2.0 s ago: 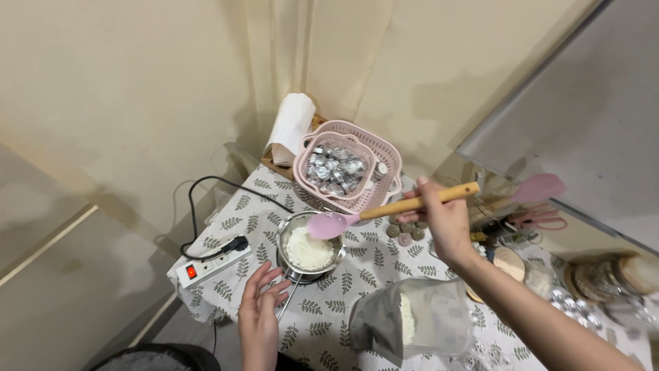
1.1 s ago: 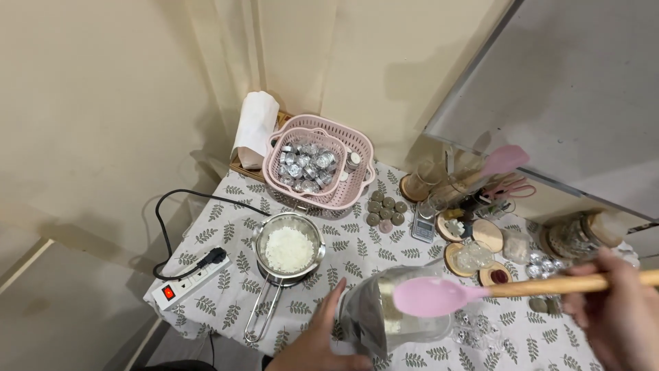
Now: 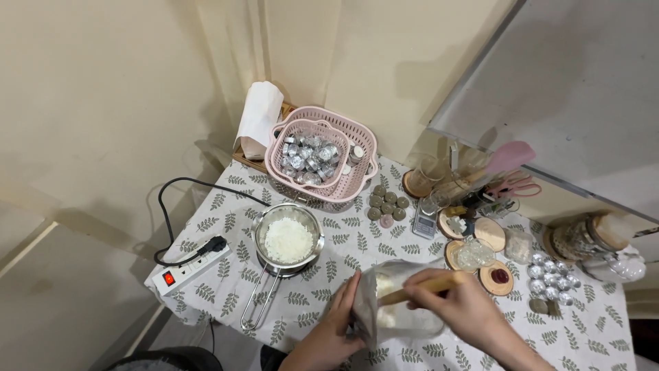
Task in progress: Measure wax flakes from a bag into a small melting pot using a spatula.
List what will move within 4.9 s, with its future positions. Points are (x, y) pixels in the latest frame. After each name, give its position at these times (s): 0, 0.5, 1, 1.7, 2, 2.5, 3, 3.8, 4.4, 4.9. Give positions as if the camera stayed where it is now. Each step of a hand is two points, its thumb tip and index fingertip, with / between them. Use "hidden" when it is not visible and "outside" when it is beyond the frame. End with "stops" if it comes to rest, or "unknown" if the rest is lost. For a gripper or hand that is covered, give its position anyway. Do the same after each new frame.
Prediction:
pink silicone spatula with wooden handle: (414, 292) (455, 282) (477, 286) (488, 284) (499, 279) (449, 206) (349, 201) (338, 206) (357, 206) (366, 202)
left hand: (370, 345)/(353, 270) (368, 347)/(354, 267) (360, 357)/(321, 252) (355, 355)/(315, 251) (333, 307)/(311, 251) (248, 295)/(238, 268) (244, 298)/(233, 274) (260, 275)/(252, 257) (258, 273)/(250, 258) (291, 292)/(259, 266)
right hand: (407, 295)/(404, 291) (477, 271)/(468, 273) (533, 272)/(520, 271) (553, 268)/(539, 272) (562, 263)/(547, 268) (504, 186)/(495, 192) (364, 185)/(363, 188) (349, 207)/(347, 203) (370, 205)/(368, 201) (390, 192)/(385, 192)

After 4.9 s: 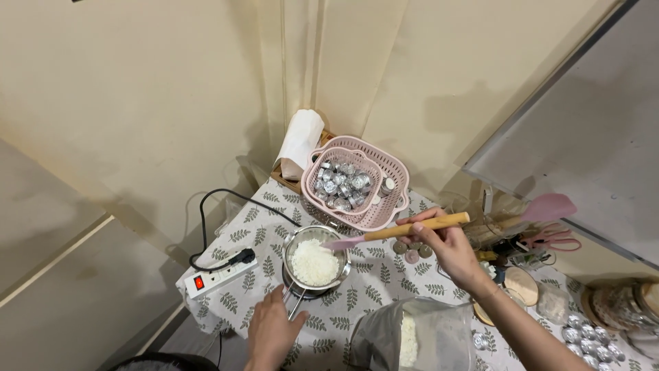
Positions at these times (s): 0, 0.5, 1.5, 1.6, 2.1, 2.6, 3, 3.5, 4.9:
pink silicone spatula with wooden handle: (391, 232) (401, 230) (384, 225) (382, 226) (385, 221) (403, 232) (407, 252) (485, 234) (424, 330)
left hand: (305, 314)/(277, 283) (296, 316)/(282, 302) (325, 288)/(317, 248) (327, 288)/(314, 252) (336, 282)/(315, 253) (308, 264)/(301, 265) (306, 268)/(306, 257) (304, 266)/(295, 264) outside/(371, 298)
right hand: (416, 225)/(411, 224) (434, 219)/(427, 221) (407, 205)/(403, 212) (406, 204)/(402, 211) (408, 200)/(404, 206) (431, 222)/(425, 222) (443, 254)/(434, 251) (554, 226)/(533, 229) (435, 322)/(437, 330)

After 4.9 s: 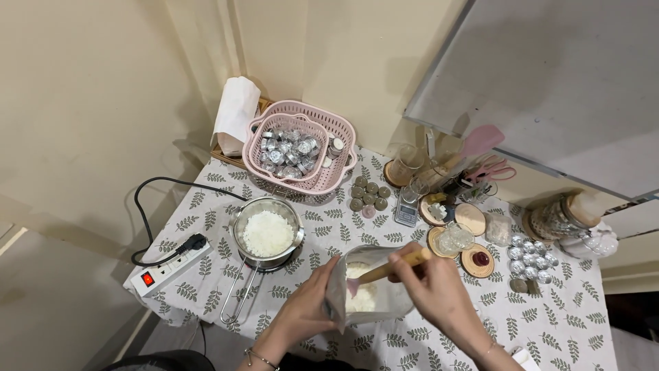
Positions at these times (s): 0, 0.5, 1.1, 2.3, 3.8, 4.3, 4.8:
pink silicone spatula with wooden handle: (383, 271) (409, 272) (454, 272) (463, 218) (338, 182) (491, 226) (382, 259)
left hand: (339, 330)/(334, 253) (337, 330)/(334, 252) (317, 313)/(311, 273) (258, 272)/(255, 248) (246, 266)/(249, 254) (278, 257)/(279, 239) (351, 340)/(339, 247)
right hand: (392, 261)/(395, 268) (433, 258)/(426, 258) (524, 252)/(501, 257) (534, 187)/(517, 198) (379, 162)/(369, 167) (584, 182)/(558, 188) (390, 259)/(391, 252)

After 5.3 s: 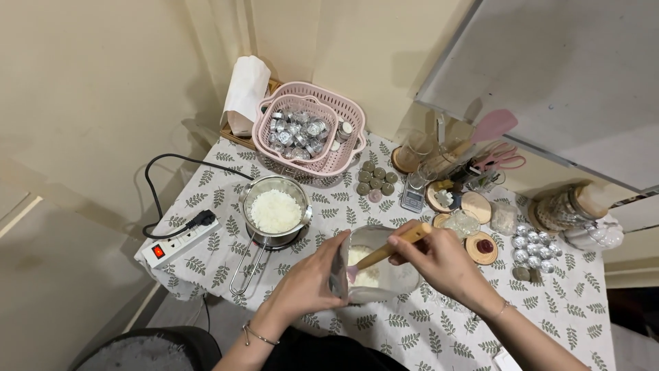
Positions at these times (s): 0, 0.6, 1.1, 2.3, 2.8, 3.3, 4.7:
pink silicone spatula with wooden handle: (385, 250) (436, 238) (454, 231) (321, 174) (422, 156) (402, 250) (468, 230)
left hand: (347, 304)/(345, 228) (342, 303)/(347, 231) (346, 308)/(335, 228) (238, 257)/(214, 232) (264, 259)/(247, 228) (359, 309)/(328, 232) (360, 316)/(328, 230)
right hand: (392, 239)/(395, 244) (495, 207)/(479, 219) (522, 199)/(509, 207) (340, 172)/(338, 165) (488, 129)/(470, 139) (428, 240)/(426, 241) (536, 199)/(523, 208)

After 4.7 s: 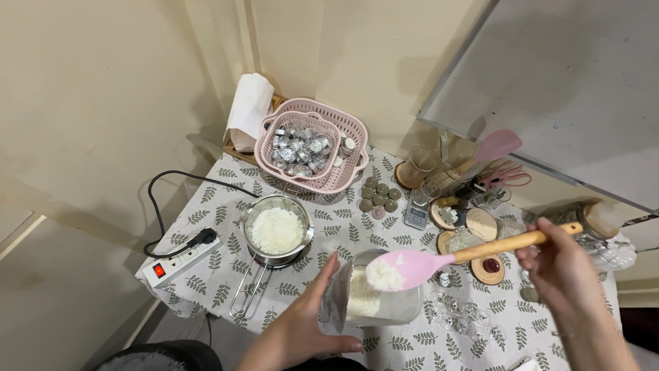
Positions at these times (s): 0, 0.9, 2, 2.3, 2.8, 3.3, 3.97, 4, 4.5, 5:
pink silicone spatula with wooden handle: (474, 253) (350, 187) (494, 208) (508, 226) (412, 269) (387, 274) (435, 271) (439, 270) (476, 262) (440, 204)
left hand: (359, 348)/(328, 253) (295, 297)/(289, 260) (260, 280)/(252, 280) (263, 282)/(252, 279) (332, 345)/(310, 265) (341, 327)/(328, 263) (347, 337)/(323, 261) (346, 337)/(323, 261) (317, 322)/(309, 298) (232, 262)/(245, 290)
right hand: (545, 222)/(532, 231) (386, 169)/(378, 170) (584, 197)/(569, 207) (605, 213)/(584, 221) (436, 257)/(431, 254) (399, 259)/(396, 262) (496, 246)/(480, 251) (502, 246)/(485, 251) (555, 237)/(538, 243) (511, 183)/(498, 188)

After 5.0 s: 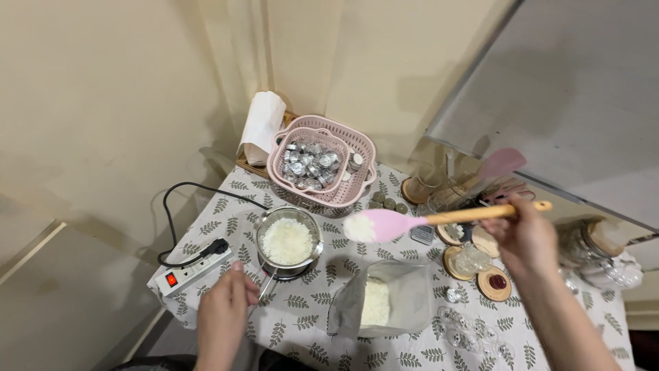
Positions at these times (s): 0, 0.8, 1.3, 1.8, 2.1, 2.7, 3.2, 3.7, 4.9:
pink silicone spatula with wooden handle: (447, 217) (369, 202) (528, 251) (395, 290) (385, 277) (412, 282) (468, 315) (500, 299) hidden
silver bag of wax flakes: (383, 300) (383, 300) (383, 300) (379, 299) (377, 300) (382, 300) (389, 302) (433, 295) (433, 295)
left hand: (245, 268)/(255, 296) (246, 272)/(256, 287) (303, 272)/(302, 261) (369, 348)/(353, 265) (360, 344)/(348, 270) (356, 344)/(349, 267) (356, 347)/(349, 269) (393, 313)/(393, 310) (491, 347)/(504, 329)
right hand: (517, 199)/(504, 204) (405, 187)/(397, 189) (641, 243)/(615, 248) (398, 306)/(394, 294) (386, 286)/(381, 275) (414, 293)/(411, 286) (503, 321)/(493, 317) (576, 319)/(562, 318) (583, 354)/(580, 325)

